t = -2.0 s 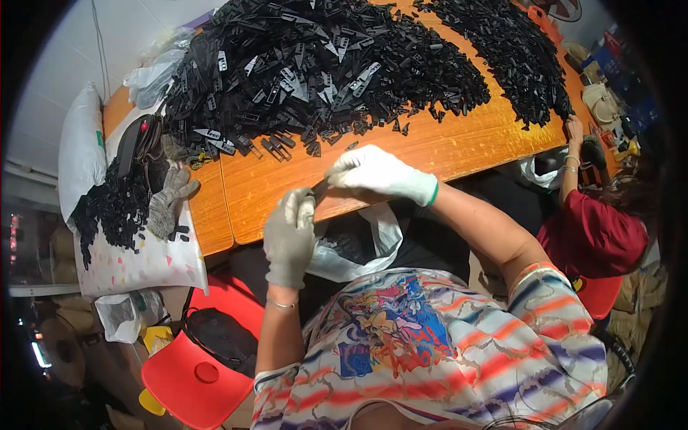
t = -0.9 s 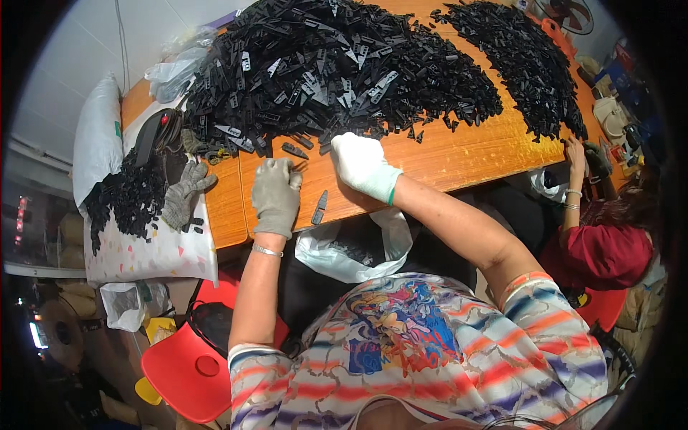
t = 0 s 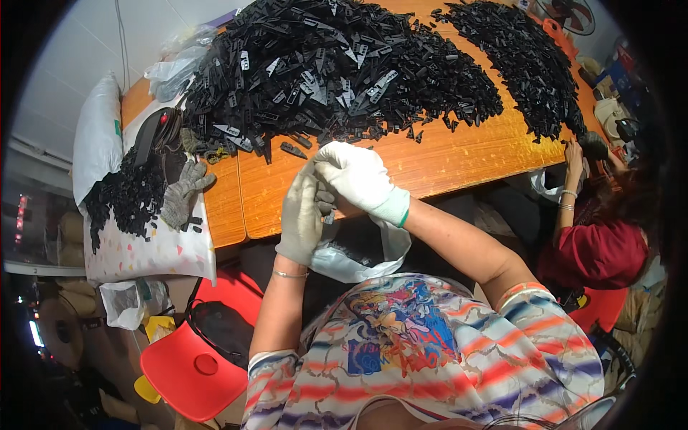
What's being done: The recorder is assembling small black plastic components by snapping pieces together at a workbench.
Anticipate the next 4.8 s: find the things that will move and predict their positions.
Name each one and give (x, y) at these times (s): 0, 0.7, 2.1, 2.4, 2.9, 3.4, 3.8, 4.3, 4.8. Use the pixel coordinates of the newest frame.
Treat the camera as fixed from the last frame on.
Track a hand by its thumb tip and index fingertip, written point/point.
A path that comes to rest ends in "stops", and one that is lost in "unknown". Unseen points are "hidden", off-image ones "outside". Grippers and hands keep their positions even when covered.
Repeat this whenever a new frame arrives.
black pointed plastic piece: (315, 172) (309, 177) (323, 157) (327, 196) (323, 200) (320, 207) (320, 207) (320, 207) hidden
black pointed plastic piece: (294, 149) (294, 149) (294, 149) (294, 149) (294, 149) (297, 152) (298, 160) (305, 169) (304, 172)
left hand: (315, 178)/(321, 163) (306, 178)/(316, 175) (318, 168)/(323, 166) (320, 195)/(325, 196) (308, 203)/(311, 192) (286, 160)/(289, 148) (291, 166)/(286, 160) (305, 177)/(303, 168) (303, 178)/(311, 170)
right hand: (322, 163)/(321, 158) (319, 165)/(315, 163) (334, 150)/(334, 147) (328, 184)/(326, 186) (362, 151)/(367, 151) (366, 165)/(370, 163) (368, 162)/(366, 163) (331, 162)/(328, 161) (315, 160)/(310, 154)

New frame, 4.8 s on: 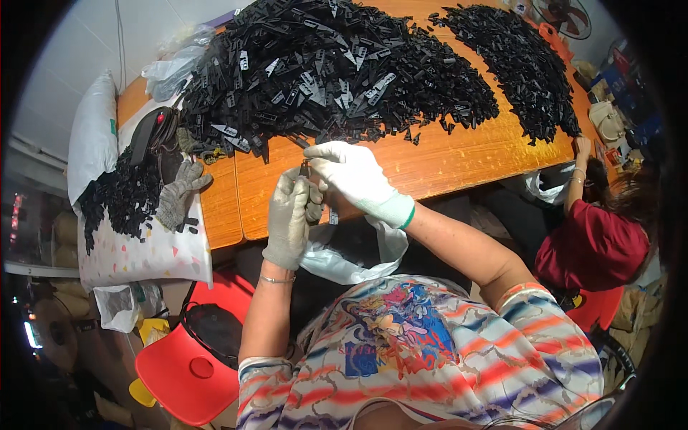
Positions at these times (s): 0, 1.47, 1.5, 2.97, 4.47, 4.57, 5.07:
black pointed plastic piece: (304, 171) (305, 177) (304, 177) (341, 177) (320, 192) (307, 187) hidden
left hand: (302, 178)/(309, 170) (303, 182)/(309, 174) (303, 182)/(308, 173) (335, 170)/(337, 178) (308, 191)/(310, 185) (298, 193)/(298, 184) (330, 237)/(330, 221)
right hand: (315, 160)/(310, 154) (315, 174)/(312, 163) (315, 174)/(312, 163) (347, 180)/(353, 174) (336, 181)/(331, 176) (349, 170)/(343, 167) (364, 224)/(357, 216)

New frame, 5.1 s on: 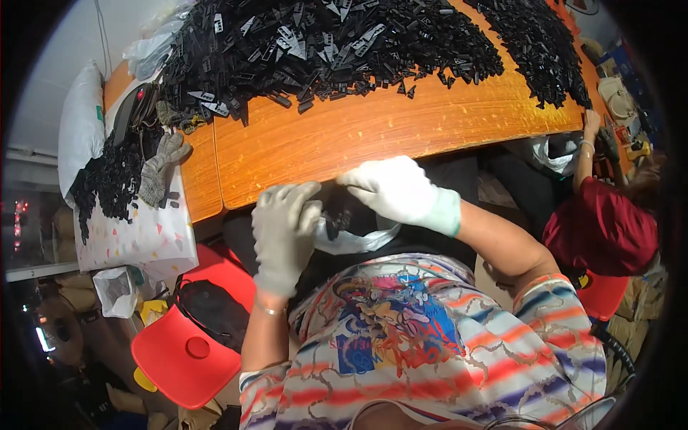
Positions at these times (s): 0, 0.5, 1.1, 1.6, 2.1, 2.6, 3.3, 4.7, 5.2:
left hand: (314, 205)/(313, 187) (133, 415)/(178, 418) (142, 328)/(167, 312) outside/(221, 429) (186, 338)/(155, 338) (271, 404)/(261, 377) (203, 385)/(209, 382) (204, 422)/outside outside/(254, 419)
right hand: (352, 189)/(345, 181) (523, 357)/(516, 369) (530, 324)/(532, 324) (525, 275)/(523, 256) (492, 223)/(474, 194) (432, 189)/(404, 153) (404, 157)/(384, 128) (337, 107)/(339, 106) (334, 110)/(339, 108)

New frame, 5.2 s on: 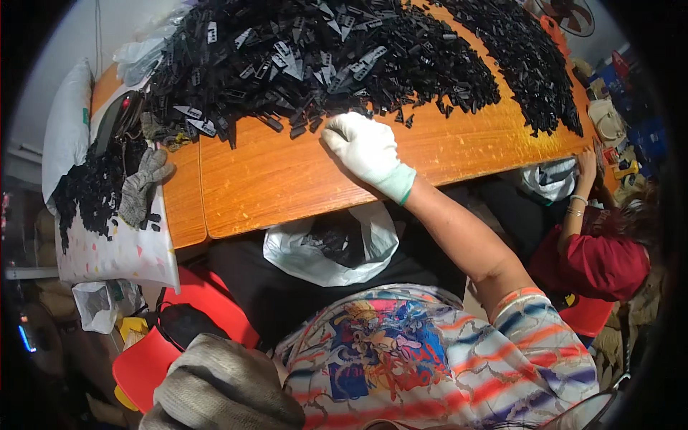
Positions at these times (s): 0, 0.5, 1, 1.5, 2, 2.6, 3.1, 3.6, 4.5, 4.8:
black pointed plastic piece: (271, 123) (271, 123) (271, 123) (279, 127) (272, 156) (293, 149) (293, 160) (297, 159) (306, 151) (299, 171)
left hand: outside outside (245, 200)/(233, 176) (273, 130)/(276, 119) (271, 157)/(260, 142) (285, 157)/(277, 144) (284, 165)/(299, 156) (293, 170)/(300, 161) (292, 144)/(305, 157) (295, 177)/(302, 182)
right hand: (328, 134)/(333, 132) (330, 136)/(332, 131) (323, 134)/(337, 133) (337, 147)/(334, 140) (332, 155)/(332, 150) (315, 152)/(309, 152) (310, 146)/(307, 135) (306, 155)/(306, 146) (309, 154)/(315, 149) (316, 159)/(313, 161)

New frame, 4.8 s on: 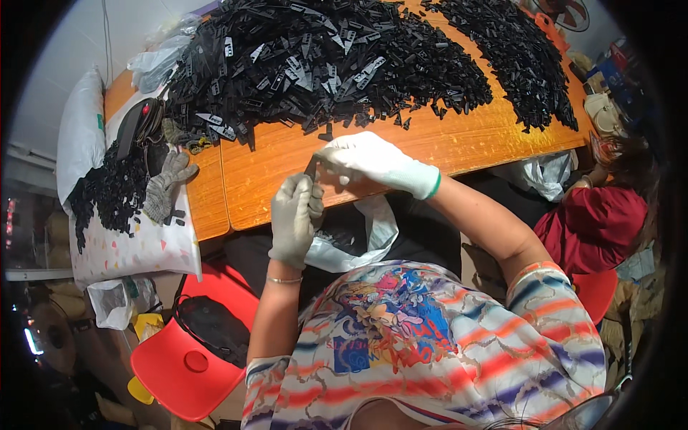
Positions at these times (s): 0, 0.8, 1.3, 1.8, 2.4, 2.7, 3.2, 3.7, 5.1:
black pointed plastic piece: (251, 139) (251, 139) (255, 135) (272, 152) (266, 157) (270, 152) (286, 170) (289, 158) (324, 172)
left hand: (308, 175)/(313, 179) (294, 198)/(290, 179) (239, 143)/(242, 124) (264, 154)/(256, 140) (267, 159)/(254, 148) (271, 158)/(261, 154) (279, 164)/(287, 157) (286, 167)/(294, 161) (314, 182)/(318, 182)
right hand: (326, 158)/(323, 161) (327, 142)/(332, 138) (329, 155)/(328, 154) (327, 172)/(325, 164) (323, 172)/(322, 167) (316, 170)/(315, 169) (304, 149)/(297, 145) (300, 155)/(296, 146) (338, 159)/(330, 167)

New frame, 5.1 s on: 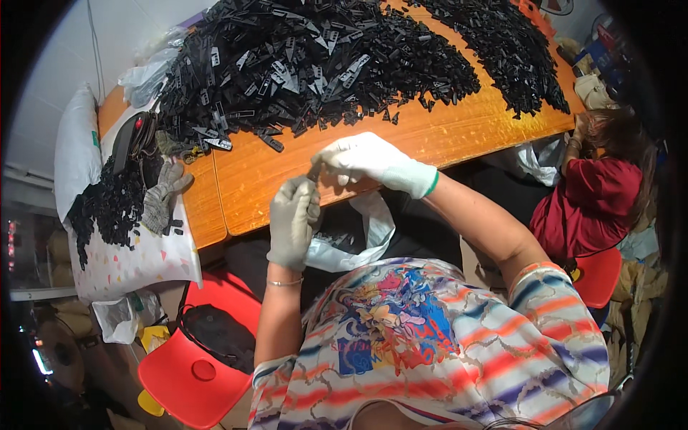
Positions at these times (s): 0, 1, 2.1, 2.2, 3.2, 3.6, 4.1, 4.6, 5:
black pointed plastic piece: (271, 141) (277, 147) (283, 162) (284, 162) (290, 168) (309, 150) (308, 191) hidden hidden
left hand: (307, 182)/(311, 182) (273, 148)/(271, 140) (279, 167)/(291, 160) (279, 168)/(291, 160) (285, 170)/(296, 172) (301, 152)/(312, 159) (300, 190)/(310, 198) (314, 224)/(310, 206) (262, 141)/(262, 134)
right hand: (329, 157)/(322, 166) (320, 129)/(324, 125) (294, 147)/(295, 149) (294, 145)/(294, 148) (299, 167)/(302, 160) (313, 153)/(317, 147) (305, 179)/(311, 186) (303, 160)/(317, 153) (305, 164)/(309, 160)

